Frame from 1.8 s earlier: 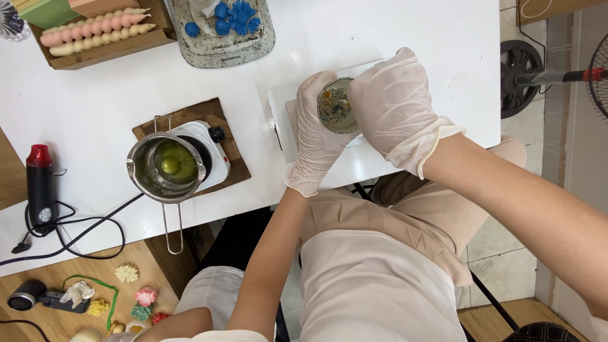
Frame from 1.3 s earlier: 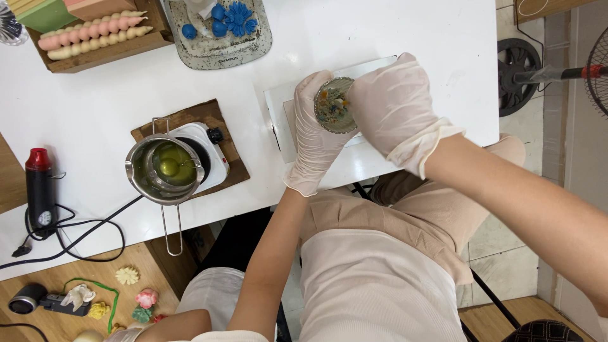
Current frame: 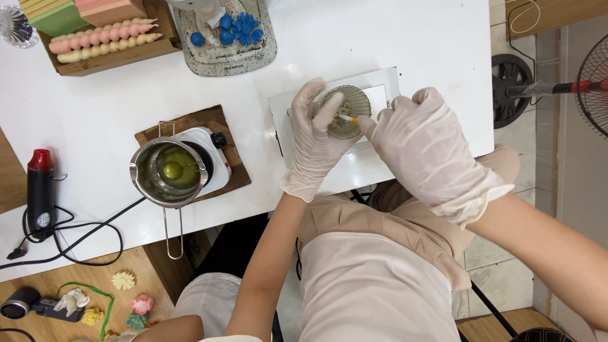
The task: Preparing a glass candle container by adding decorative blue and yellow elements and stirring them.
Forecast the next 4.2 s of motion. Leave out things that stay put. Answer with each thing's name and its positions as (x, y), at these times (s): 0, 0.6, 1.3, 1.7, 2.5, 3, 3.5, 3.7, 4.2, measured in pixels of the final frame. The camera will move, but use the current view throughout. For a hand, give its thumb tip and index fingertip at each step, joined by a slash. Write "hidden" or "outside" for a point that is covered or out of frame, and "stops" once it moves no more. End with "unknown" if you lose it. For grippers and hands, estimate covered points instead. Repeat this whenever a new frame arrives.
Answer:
yellow sculpting tool with white tips: (359, 123) (368, 129) (374, 130) (390, 134) (390, 133) (369, 123) (350, 114) (350, 111) (349, 105)
left hand: (364, 125)/(334, 89) (355, 138)/(334, 119) (338, 119)/(338, 105) (333, 121)/(340, 99) (341, 142)/(332, 109) (358, 142)/(311, 80) (355, 137)/(326, 89) stops
right hand: (391, 129)/(377, 114) (407, 154)/(387, 125) (412, 158)/(379, 120) (401, 149)/(395, 120) (398, 144)/(395, 113) (376, 111)/(378, 114) (354, 117)/(365, 110) (364, 104)/(382, 103) (369, 101)/(371, 97)

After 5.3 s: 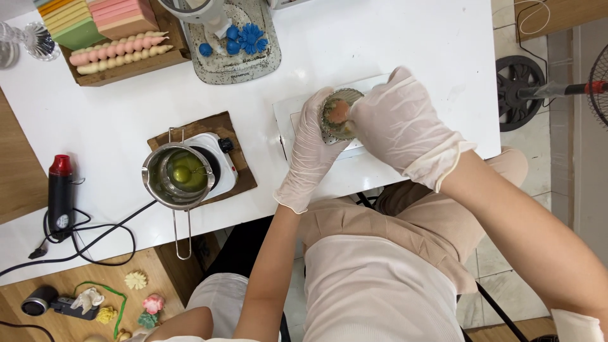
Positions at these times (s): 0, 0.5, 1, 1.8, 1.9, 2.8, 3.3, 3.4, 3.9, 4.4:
ribbed glass candle jar with dried flowers: (342, 114) (338, 114) (337, 114) (339, 114) (341, 113) (335, 117) (332, 122) (333, 120) (329, 114) (324, 121)
yellow sculpting tool with white tips: hidden hidden (353, 125) (346, 113) (346, 120) (342, 113) (341, 119) (352, 114) (356, 118) (371, 114)
left hand: (356, 137)/(329, 89) (355, 133)/(329, 90) (356, 133)/(327, 91) (357, 134)/(330, 89) (358, 135)/(330, 89) (349, 133)/(323, 90) (344, 131)/(314, 96) (344, 132)/(315, 94) (345, 129)/(312, 93) (359, 155)/(296, 137)
right hand: (367, 111)/(379, 115) (367, 115)/(378, 124) (355, 126)/(367, 123) (353, 118)/(362, 117) (350, 120)/(361, 121) (349, 110)/(352, 113) (344, 117)/(349, 120) (348, 114)/(354, 116) (356, 105)/(364, 114) (369, 119)/(361, 114)

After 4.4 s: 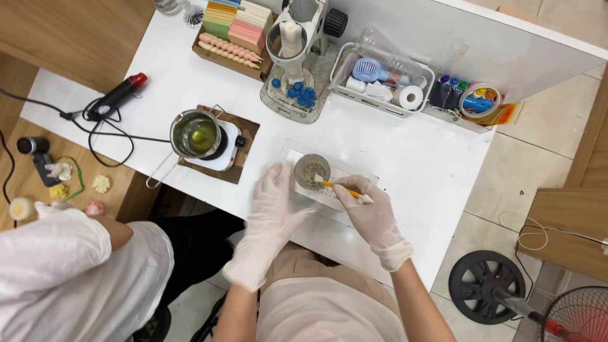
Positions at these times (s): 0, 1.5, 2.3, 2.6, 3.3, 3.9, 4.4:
ribbed glass candle jar with dried flowers: (312, 172) (312, 172) (314, 183) (306, 179) (306, 178) (305, 183) (306, 184)
yellow sculpting tool with white tips: (343, 189) (340, 187) (337, 187) (322, 178) (316, 175) (314, 182) (319, 179)
right hand: (338, 190)/(337, 185) (330, 180)/(330, 181) (338, 183)/(340, 192) (321, 175)/(323, 180) (313, 172)/(318, 177) (309, 181)/(318, 182) (314, 180)/(322, 180)

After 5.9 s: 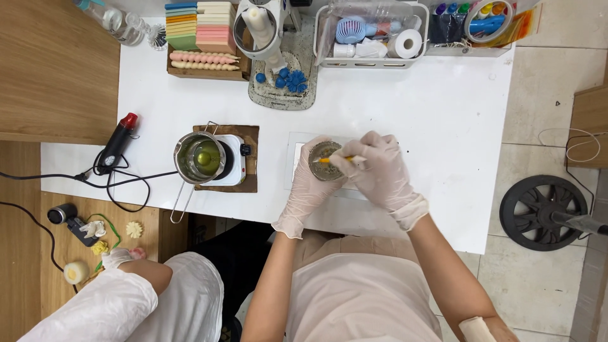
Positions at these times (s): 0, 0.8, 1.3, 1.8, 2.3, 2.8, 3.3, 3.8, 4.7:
ribbed glass candle jar with dried flowers: (327, 161) (327, 160) (329, 163) (328, 165) (329, 166) (331, 162) (331, 163) (331, 171) (340, 183)
yellow sculpting tool with white tips: (339, 160) (339, 165) (342, 166) (338, 168) (333, 162) (344, 157) (351, 165) (357, 163) (343, 176)
left hand: (351, 177)/(325, 140) (349, 179)/(328, 142) (351, 183)/(329, 143) (351, 181)/(328, 145) (354, 181)/(335, 146) (351, 179)/(330, 143) (351, 186)/(315, 128) (352, 189)/(315, 135) (357, 187)/(333, 159)
right hand: (331, 164)/(339, 159) (334, 168)/(339, 163) (338, 173)/(343, 165) (333, 171)/(339, 165) (329, 162)/(339, 160) (337, 156)/(351, 156) (350, 160)/(357, 163) (355, 162)/(361, 161) (340, 174)/(350, 173)

